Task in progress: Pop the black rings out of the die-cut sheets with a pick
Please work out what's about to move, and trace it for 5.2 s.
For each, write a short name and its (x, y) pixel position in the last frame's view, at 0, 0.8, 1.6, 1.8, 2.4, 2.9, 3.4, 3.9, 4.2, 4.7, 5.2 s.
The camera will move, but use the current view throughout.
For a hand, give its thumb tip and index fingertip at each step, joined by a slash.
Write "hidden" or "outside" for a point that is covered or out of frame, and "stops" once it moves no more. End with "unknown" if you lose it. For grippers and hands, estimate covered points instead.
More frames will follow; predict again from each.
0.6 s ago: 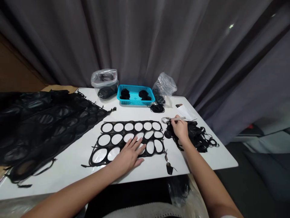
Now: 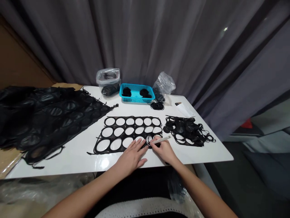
white pen-shaped pick: (161, 140) (161, 146) (166, 122) (150, 139) (152, 147) (161, 122) (149, 129) (149, 133) (146, 123) (148, 115) (147, 121)
bunch of thin black rings: (149, 140) (149, 140) (154, 126) (140, 144) (141, 146) (150, 124) (139, 132) (139, 132) (143, 127) (139, 119) (137, 122)
left hand: (145, 159)/(149, 147) (145, 159)/(149, 147) (142, 160)/(147, 149) (137, 160)/(140, 149) (137, 163)/(141, 153) (135, 163)/(140, 154) (140, 149)/(140, 139) (139, 149)/(140, 139) (138, 150)/(140, 140) (139, 141)/(138, 129) (138, 139)/(138, 128)
right hand: (151, 143)/(152, 146) (152, 145)/(152, 148) (156, 124)/(158, 128) (142, 142)/(143, 144) (142, 149)/(142, 152) (155, 124)/(153, 126) (141, 134)/(143, 135) (141, 136)/(141, 139) (146, 126)/(144, 128) (141, 118)/(144, 120) (139, 124)/(140, 126)

